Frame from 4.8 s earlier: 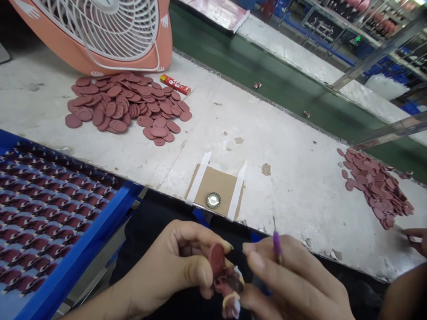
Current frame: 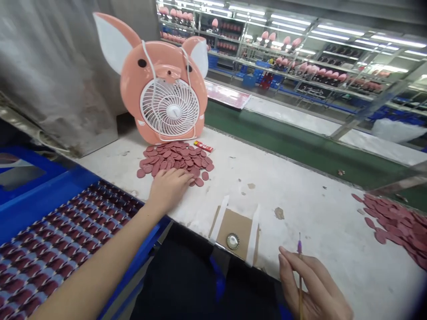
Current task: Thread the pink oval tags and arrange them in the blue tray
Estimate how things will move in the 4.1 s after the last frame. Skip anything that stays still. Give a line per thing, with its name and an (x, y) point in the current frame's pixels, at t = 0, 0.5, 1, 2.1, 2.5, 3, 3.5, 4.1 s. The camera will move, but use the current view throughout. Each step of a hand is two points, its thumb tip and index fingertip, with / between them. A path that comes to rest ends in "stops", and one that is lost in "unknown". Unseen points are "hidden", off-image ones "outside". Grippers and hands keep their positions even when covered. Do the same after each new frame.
wooden stick with purple needle tip: (300, 284) (294, 288) (328, 261) (303, 304) (307, 300) (289, 257) (294, 280) (288, 251)
pink oval tag: hidden (246, 246) hidden (221, 260) (218, 257) (215, 252) stops
right hand: (283, 254)/(283, 255) (252, 246)/(247, 240) (285, 246)/(264, 235) (257, 283)/(239, 277) (259, 270)/(242, 265) (249, 243)/(240, 244) (250, 263)/(235, 262) (248, 239)/(239, 241)

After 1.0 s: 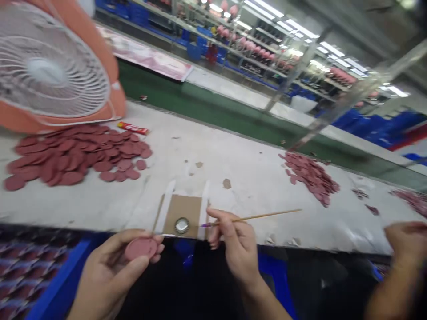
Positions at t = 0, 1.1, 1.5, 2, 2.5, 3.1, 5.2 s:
wooden stick with purple needle tip: (252, 217) (221, 277) (228, 267) (224, 227) (219, 252) (224, 221) hidden
pink oval tag: hidden (154, 263) (152, 260) (149, 255) (152, 257) (152, 255) hidden
small dark red figurine: (143, 98) (143, 98) (143, 98) (143, 98) (143, 98) (143, 98) (225, 118)
right hand: (219, 219)/(202, 215) (183, 275)/(166, 277) (190, 256)/(175, 259) (190, 227)/(181, 233) (180, 255)/(166, 260) (190, 224)/(181, 229) (223, 116)/(225, 118)

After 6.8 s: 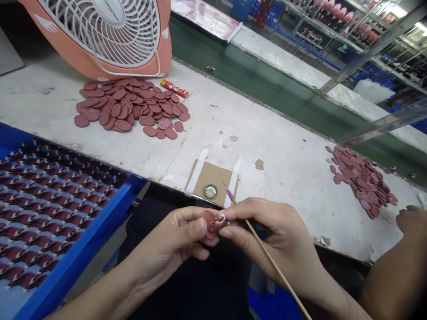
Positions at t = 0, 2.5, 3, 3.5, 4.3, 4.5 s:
wooden stick with purple needle tip: (267, 252) hidden hidden (244, 215) (228, 204) (225, 208)
pink oval tag: (209, 225) (207, 250) (204, 242) (200, 231) (175, 178) (143, 187)
small dark red figurine: (220, 222) (217, 262) (213, 255) (213, 245) (168, 186) (141, 199)
left hand: (213, 220)/(219, 222) (219, 272)/(215, 236) (214, 270)/(212, 231) (207, 263)/(213, 214) (166, 188)/(166, 194) (134, 196)/(133, 204)

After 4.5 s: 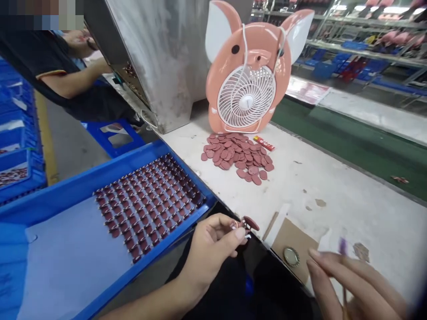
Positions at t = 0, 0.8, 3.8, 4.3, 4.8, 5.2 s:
wooden stick with purple needle tip: (343, 294) (330, 309) hidden outside outside outside
pink oval tag: (251, 223) (271, 255) hidden hidden hidden hidden
small dark red figurine: (241, 229) (256, 253) hidden hidden hidden hidden
pink oval tag: hidden hidden hidden (255, 191) (322, 256) (270, 243)
left hand: (246, 228)/(238, 232) (263, 256)/(253, 259) (221, 171)/(220, 163) (251, 190)/(256, 190) unknown

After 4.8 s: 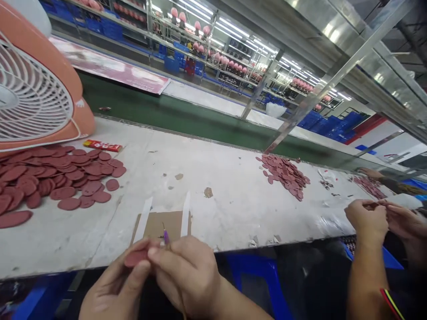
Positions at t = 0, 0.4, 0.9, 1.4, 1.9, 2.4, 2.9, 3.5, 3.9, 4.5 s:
wooden stick with purple needle tip: (176, 280) (222, 234) (224, 245) (193, 293) (213, 239) (208, 237) (198, 264) (210, 231) (209, 227) (202, 250)
pink oval tag: (137, 258) (92, 293) (118, 293) (130, 299) (125, 289) (127, 286) (129, 288) (127, 285) (130, 282) (130, 286)
right hand: (162, 264)/(153, 249) (187, 234)/(175, 238) (185, 250)/(169, 259) (156, 308)/(140, 311) (177, 243)/(167, 250) (173, 243)/(165, 251) (163, 276)/(146, 289) (176, 238)/(165, 249) (174, 237)/(165, 249) (166, 262)/(150, 276)

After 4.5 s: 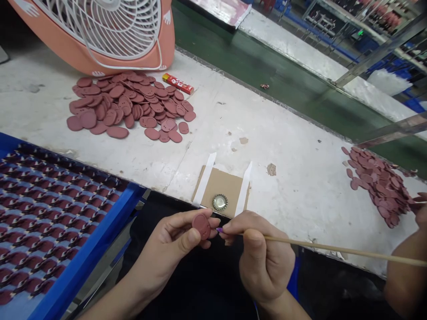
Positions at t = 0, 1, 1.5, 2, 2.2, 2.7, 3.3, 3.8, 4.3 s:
wooden stick with purple needle tip: (317, 246) (386, 222) (378, 157) (373, 120) (408, 264) (341, 318) outside (323, 315) (311, 310)
pink oval tag: (201, 227) (214, 232) (213, 215) (213, 200) (228, 227) (232, 263) (231, 258) (226, 252) (222, 248)
small dark red figurine: (265, 86) (265, 86) (294, 93) (335, 82) (310, 204) (260, 269) (247, 265) (242, 261) (234, 252)
left hand: (204, 226)/(210, 213) (216, 226)/(222, 214) unknown
right hand: (252, 231)/(227, 232) (339, 146)/(312, 141) (290, 86)/(295, 85) (319, 95)/(315, 96) (300, 197)/(295, 186) (256, 270)/(250, 263) (246, 266)/(241, 263) (244, 262)/(240, 262) (241, 258)/(234, 260)

